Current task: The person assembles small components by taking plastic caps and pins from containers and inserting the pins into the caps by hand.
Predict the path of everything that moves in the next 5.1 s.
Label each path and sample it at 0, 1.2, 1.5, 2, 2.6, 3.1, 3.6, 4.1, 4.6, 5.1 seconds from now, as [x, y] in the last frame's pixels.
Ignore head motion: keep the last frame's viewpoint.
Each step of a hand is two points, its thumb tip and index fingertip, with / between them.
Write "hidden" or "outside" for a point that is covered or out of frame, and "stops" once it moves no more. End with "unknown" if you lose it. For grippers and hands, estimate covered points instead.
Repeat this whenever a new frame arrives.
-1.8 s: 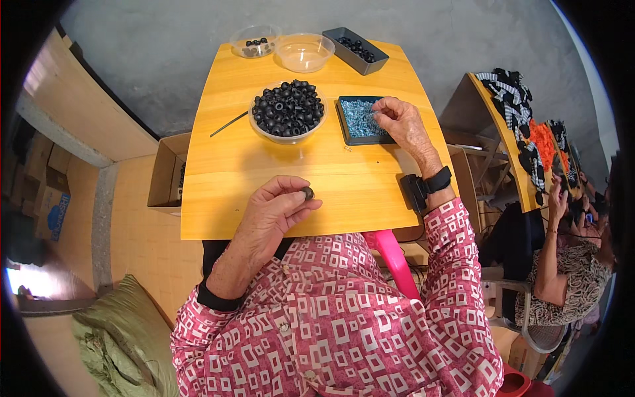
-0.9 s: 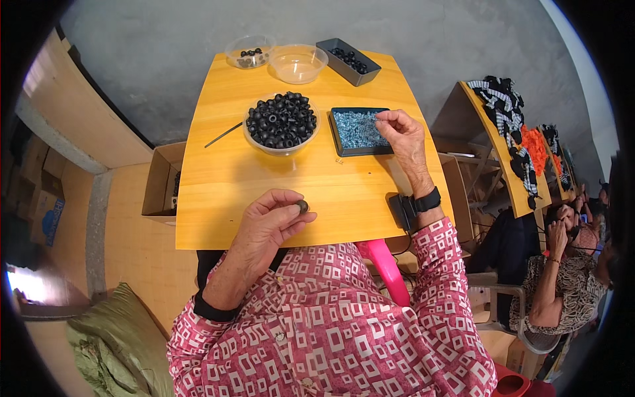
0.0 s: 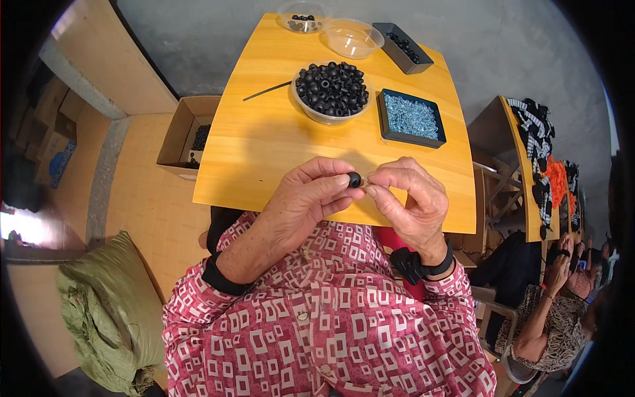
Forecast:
round black plastic cap: [353, 180] [353, 186] [352, 187] [357, 192] [352, 200] [348, 196] [343, 191] [326, 169] [327, 170] [333, 175]
small metal spring pin: [364, 185] [355, 192] [355, 194] [354, 196] [354, 199] [350, 195] [345, 190] [327, 167] [329, 168] [335, 174]
small black plastic plunger pin: hidden hidden hidden hidden hidden hidden hidden [348, 129] [346, 163] [357, 165]
left hand: [339, 178]/[347, 169] [344, 181]/[347, 177] [342, 181]/[346, 179] [347, 190]/[356, 182] [342, 200]/[352, 192] [340, 196]/[348, 190] [335, 193]/[342, 184] [318, 173]/[325, 163] [318, 172]/[326, 161] [324, 177]/[330, 166]
right hand: [374, 190]/[375, 179] [358, 201]/[367, 191] [358, 203]/[363, 192] [360, 205]/[367, 192] [356, 92]/[356, 84] [345, 92]/[345, 85] [349, 89]/[350, 84] [357, 134]/[349, 117] [355, 171]/[348, 155] [363, 171]/[360, 157]

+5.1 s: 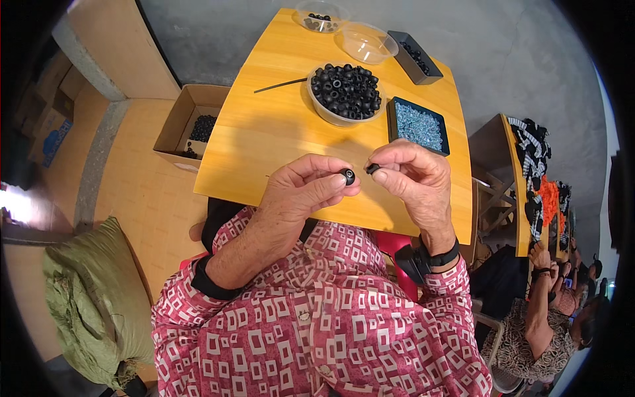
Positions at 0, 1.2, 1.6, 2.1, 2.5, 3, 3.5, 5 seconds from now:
round black plastic cap: [347, 177] [361, 191] [358, 187] [359, 188] [356, 187] [350, 186] [355, 190] [358, 207]
small metal spring pin: [349, 176] hidden [361, 186] hidden hidden hidden hidden hidden
small black plastic plunger pin: [372, 169] [373, 188] [377, 186] [370, 183] [365, 183] hidden hidden [364, 203]
left hand: [338, 178]/[344, 167] [355, 198]/[357, 181] [350, 190]/[354, 176] [352, 193]/[356, 179] [350, 195]/[353, 180] [342, 190]/[344, 177] [346, 189]/[348, 180] [354, 201]/[355, 194]
right hand: [377, 175]/[377, 161] [373, 198]/[382, 185] [376, 196]/[385, 183] [371, 193]/[379, 180] [364, 192]/[373, 183] [355, 198]/[362, 175] [357, 200]/[363, 183] [370, 212]/[374, 201]

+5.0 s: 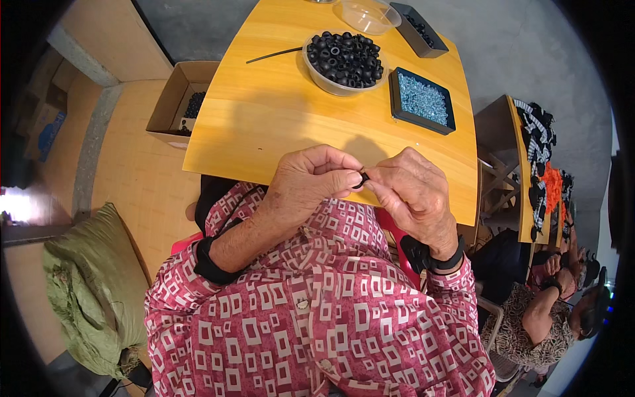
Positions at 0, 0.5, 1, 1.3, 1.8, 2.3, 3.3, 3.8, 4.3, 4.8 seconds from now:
round black plastic cap: [358, 182] [358, 178] [358, 181] [356, 180] [352, 174] [350, 172] [348, 162] [345, 175] [351, 172] [334, 176]
small black plastic plunger pin: [365, 177] [363, 175] [364, 173] [361, 172] [353, 168] [354, 166] hidden hidden [353, 165] hidden
left hand: [354, 175]/[355, 167] [350, 170]/[353, 165] [353, 173]/[357, 156] [353, 175]/[354, 149] [345, 176]/[343, 142] [344, 173]/[339, 135] [344, 167]/[346, 158] [342, 166]/[343, 162] [344, 168]/[345, 165] [337, 133]/[348, 139]
right hand: [372, 187]/[375, 175] [357, 188]/[370, 169] [357, 185]/[367, 167] [354, 186]/[365, 167] [349, 187]/[360, 165] [347, 182]/[358, 160] [349, 173]/[357, 157] [345, 183]/[355, 156] [347, 179]/[360, 165] [336, 181]/[351, 174]

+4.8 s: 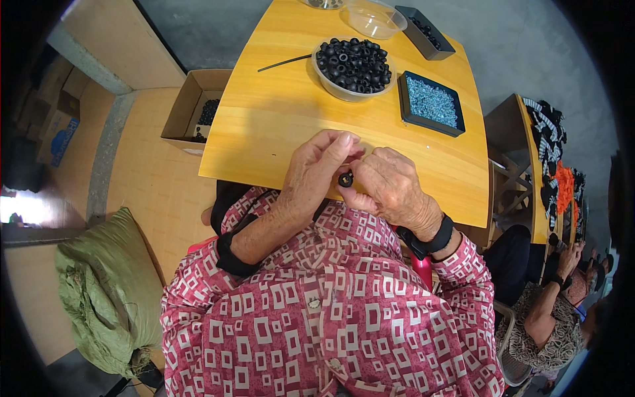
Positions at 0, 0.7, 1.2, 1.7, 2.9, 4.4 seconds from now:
round black plastic cap: [345, 180] [351, 174] [355, 171] [361, 174] [363, 181] [367, 182]
small black plastic plunger pin: hidden hidden [357, 164] [365, 168] [367, 175] [372, 177]
left hand: [347, 138]/[358, 143] [350, 167]/[351, 161] [347, 164]/[349, 162] [353, 168]/[357, 153] [357, 176]/[358, 161] [361, 184]/[362, 163]
right hand: [347, 184]/[362, 177] [354, 180]/[357, 151] [356, 183]/[362, 158] [359, 182]/[370, 166] [366, 188]/[377, 176] [381, 181]/[378, 168]

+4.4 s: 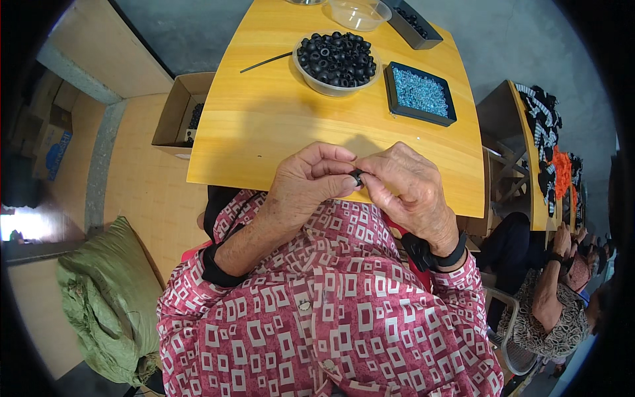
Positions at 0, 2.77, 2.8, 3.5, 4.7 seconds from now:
left hand: [350, 181]/[350, 159] [353, 183]/[357, 171] [353, 183]/[357, 171] [352, 184]/[354, 173] [348, 178]/[348, 165]
right hand: [370, 178]/[366, 164] [367, 186]/[374, 174] [368, 185]/[374, 174] [371, 186]/[371, 178] [357, 188]/[366, 168]

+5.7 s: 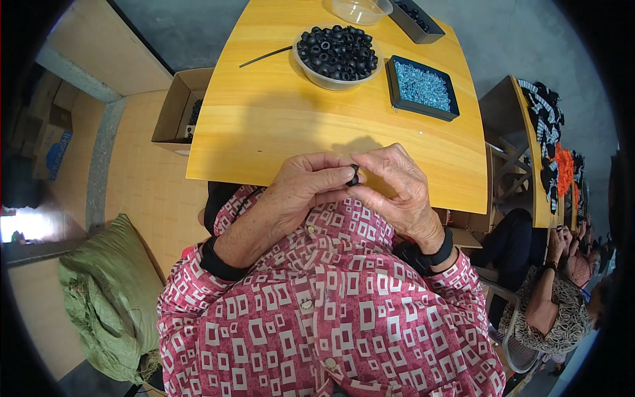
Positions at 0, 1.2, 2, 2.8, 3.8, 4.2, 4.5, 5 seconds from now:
small black plastic plunger pin: [355, 168] hidden [360, 167] [358, 163] [368, 172] [368, 173] [364, 177] [367, 172]
left hand: [347, 170]/[354, 169] [349, 162]/[359, 169] [348, 164]/[355, 168] [347, 162]/[353, 162] [356, 180]/[358, 165] [355, 183]/[358, 166] [353, 178]/[353, 162] [351, 172]/[351, 158]
right hand: [354, 193]/[357, 159] [355, 181]/[368, 157] [354, 180]/[363, 157] [347, 187]/[356, 152] [379, 178]/[373, 167] [375, 181]/[375, 167] [367, 185]/[368, 168] [368, 181]/[370, 165]

